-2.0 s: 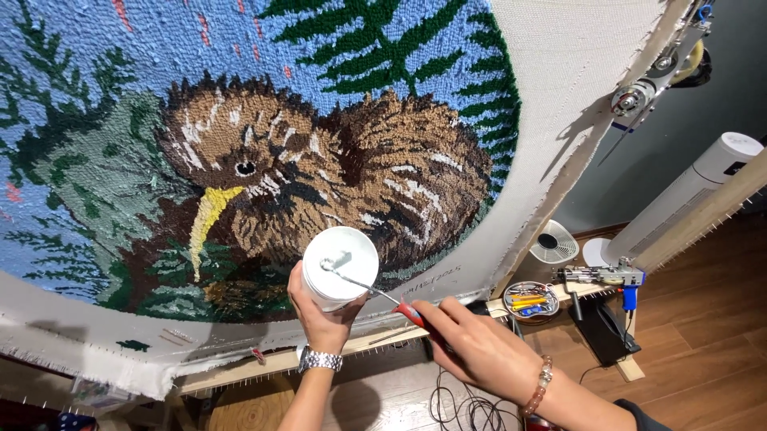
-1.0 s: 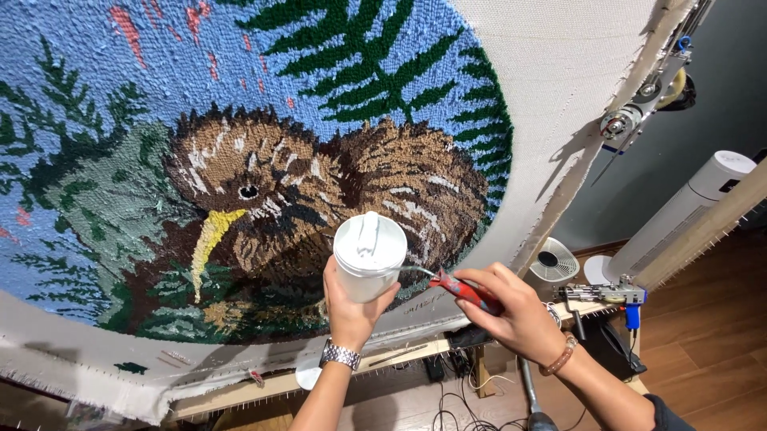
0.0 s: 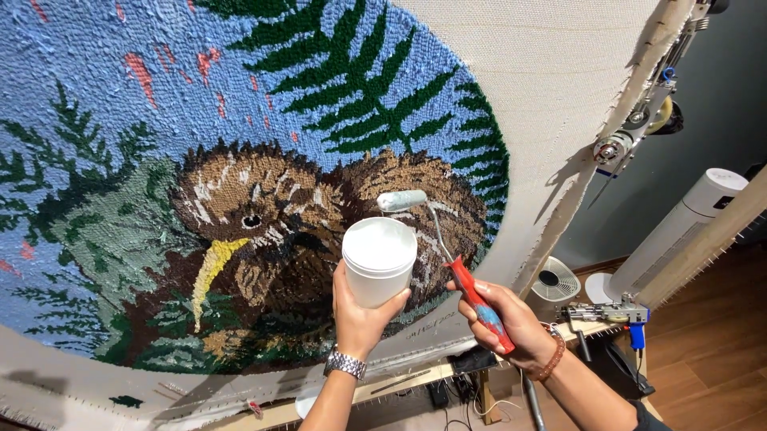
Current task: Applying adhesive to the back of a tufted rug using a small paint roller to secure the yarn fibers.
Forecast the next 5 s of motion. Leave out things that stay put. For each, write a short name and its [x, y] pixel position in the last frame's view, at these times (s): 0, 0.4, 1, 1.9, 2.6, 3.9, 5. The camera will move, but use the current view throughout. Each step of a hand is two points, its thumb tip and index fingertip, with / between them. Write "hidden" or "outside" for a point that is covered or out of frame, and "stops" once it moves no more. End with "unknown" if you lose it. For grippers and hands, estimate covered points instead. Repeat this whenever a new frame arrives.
white plastic adhesive tub: [379, 261] [382, 260] [383, 271] [385, 278] [384, 281] [379, 292] [372, 296]
small paint roller with red handle: [455, 265] [453, 266] [465, 193] [479, 211] [489, 229] [485, 251] [459, 258]
left hand: [406, 295]/[351, 254] [407, 294]/[354, 255] [409, 305]/[357, 263] [410, 312]/[357, 269] [410, 316]/[357, 271] [405, 325]/[354, 282] [399, 328]/[347, 288]
right hand: [478, 283]/[447, 287] [477, 281]/[445, 291] [466, 216]/[452, 214] [480, 233]/[472, 223] [489, 248]/[483, 237] [485, 267]/[474, 264] [459, 276]/[457, 264]

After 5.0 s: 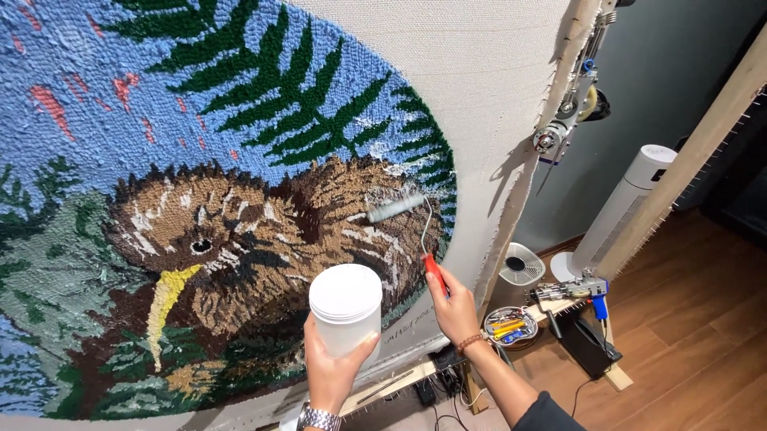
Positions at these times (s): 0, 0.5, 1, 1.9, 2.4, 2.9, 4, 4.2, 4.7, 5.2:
white plastic adhesive tub: [345, 309] [351, 309] [356, 309] [346, 313] [350, 311] [354, 314] [358, 312] [362, 310] [374, 307] [367, 311]
small paint roller with red handle: [428, 259] [436, 225] [414, 212] [457, 225] [463, 217] [465, 239] [500, 223] [490, 224] [467, 228] [459, 230]
left hand: [376, 337]/[319, 303] [382, 339]/[325, 302] [387, 339]/[331, 303] [375, 342]/[321, 306] [377, 339]/[324, 305] [380, 340]/[329, 307] [385, 338]/[334, 305] [389, 337]/[337, 304] [402, 336]/[354, 299] [396, 337]/[345, 305]
right hand: [430, 277]/[428, 264] [442, 246]/[440, 231] [427, 227]/[427, 212] [458, 243]/[458, 225] [464, 235]/[462, 220] [466, 256]/[468, 245] [513, 235]/[522, 230] [502, 236]/[513, 232] [478, 240]/[488, 234] [470, 244]/[470, 245]

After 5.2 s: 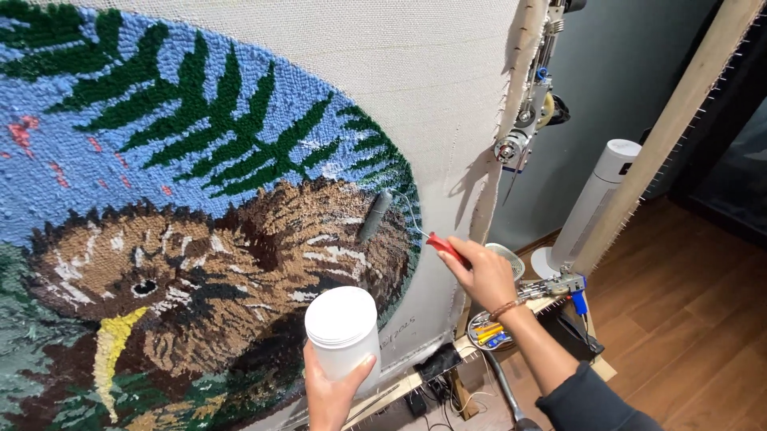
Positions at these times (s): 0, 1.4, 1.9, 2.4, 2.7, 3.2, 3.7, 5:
white plastic adhesive tub: [340, 332] [344, 332] [330, 333] [321, 339] [293, 349] [272, 362] [276, 356] [292, 335]
small paint roller with red handle: [430, 239] [424, 238] [398, 218] [382, 216] [376, 202] [379, 194] [378, 210] [418, 188]
left hand: [371, 357]/[318, 326] [372, 356]/[321, 327] [359, 355]/[308, 331] [352, 361]/[299, 340] [327, 367]/[267, 357] [308, 377]/[246, 369] [314, 373]/[250, 367] [326, 357]/[268, 337]
right hand: [442, 253]/[443, 253] [425, 258]/[428, 245] [398, 238]/[401, 222] [377, 235]/[363, 241] [371, 219]/[354, 238] [372, 207]/[353, 226] [372, 227]/[358, 249] [427, 204]/[446, 208]

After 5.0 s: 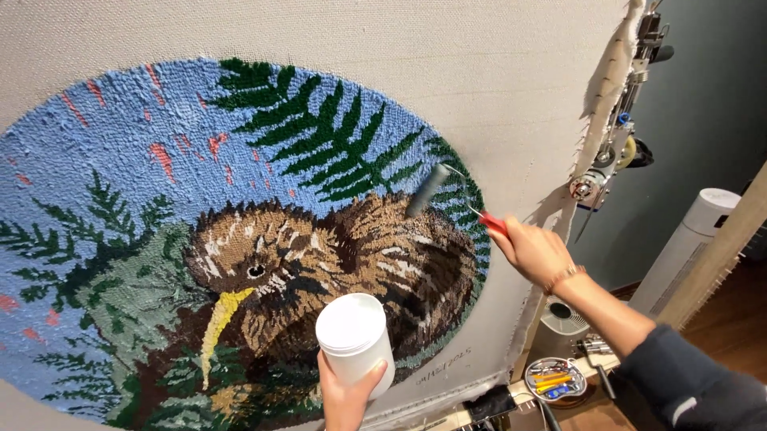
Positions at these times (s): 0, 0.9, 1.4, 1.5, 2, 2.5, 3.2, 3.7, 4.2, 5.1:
white plastic adhesive tub: [354, 339] [354, 339] [359, 348] [362, 351] [359, 358] [353, 358] [347, 366] [347, 371] [346, 366] [340, 354]
small paint roller with red handle: [483, 217] [402, 198] [485, 286] [483, 304] [429, 378] [389, 382] [367, 382] [365, 382] [371, 384] [372, 384]
left hand: [383, 364]/[332, 338] [382, 364]/[334, 333] [382, 384]/[330, 336] [383, 388]/[330, 339] [373, 396]/[321, 340] [367, 387]/[317, 344] [337, 421]/[318, 357] [340, 413]/[319, 362] [332, 391]/[317, 361] [318, 390]/[296, 357]
right hand: [492, 232]/[510, 237] [408, 216]/[420, 220] [488, 303]/[500, 317] [490, 325]/[502, 343] [458, 407]/[443, 376] [416, 411]/[395, 400] [384, 401]/[390, 412] [366, 389]/[383, 411] [386, 398]/[394, 417] [402, 420]/[375, 384]

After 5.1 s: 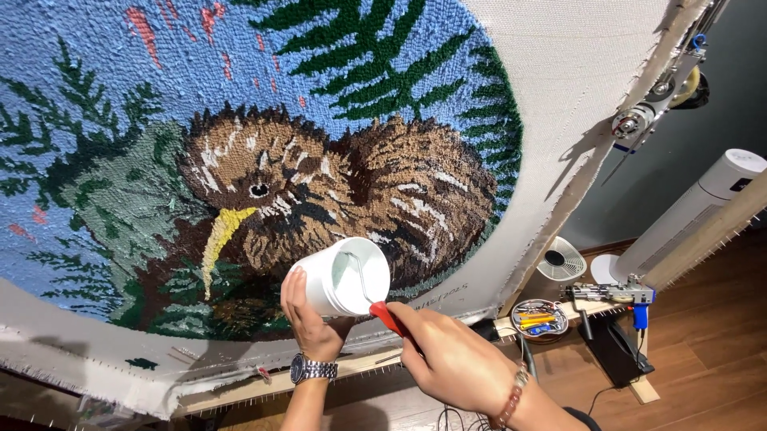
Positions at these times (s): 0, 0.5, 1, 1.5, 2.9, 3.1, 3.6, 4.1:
white plastic adhesive tub: [343, 278] [324, 269] [327, 270] [333, 266] [344, 256] [346, 257] [347, 261] [348, 263]
small paint roller with red handle: [378, 308] [390, 299] [395, 294] [401, 292] [425, 257] [426, 255] [422, 258] [419, 268]
left hand: [320, 309]/[299, 276] [354, 298]/[280, 271] [358, 298]/[285, 271] [364, 295]/[294, 263] [375, 288]/[310, 250] [375, 288]/[311, 251] [377, 292]/[311, 254] [378, 295]/[312, 260]
right hand: [406, 342]/[380, 308] [422, 345]/[411, 300] [432, 333]/[415, 290] [441, 330]/[419, 290] [456, 297]/[441, 268] [459, 294]/[440, 267] [459, 294]/[431, 274] [456, 295]/[429, 291]

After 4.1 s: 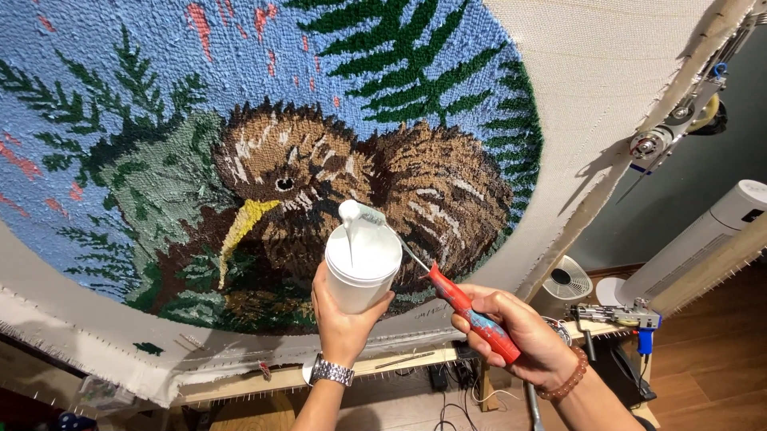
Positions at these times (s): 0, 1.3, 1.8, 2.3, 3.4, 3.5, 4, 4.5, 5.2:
white plastic adhesive tub: [362, 265] [373, 268] [391, 230] [377, 234] [370, 247] [371, 246] [371, 250] [371, 252] [361, 261]
small paint roller with red handle: [434, 273] [441, 265] [464, 183] [447, 147] [439, 198] [440, 198] [459, 211] [470, 220] [436, 219]
left hand: [389, 298]/[326, 258] [399, 300]/[342, 260] [417, 268]/[361, 223] [403, 269]/[349, 226] [397, 277]/[343, 238] [397, 278]/[344, 238] [397, 282]/[345, 241] [397, 284]/[345, 243] [388, 289]/[335, 251]
right hand: [469, 302]/[441, 297] [499, 286]/[452, 294] [475, 229]/[456, 214] [442, 192]/[451, 161] [439, 235]/[447, 206] [439, 237]/[447, 208] [456, 248]/[460, 223] [467, 254]/[469, 234] [434, 255]/[435, 230]

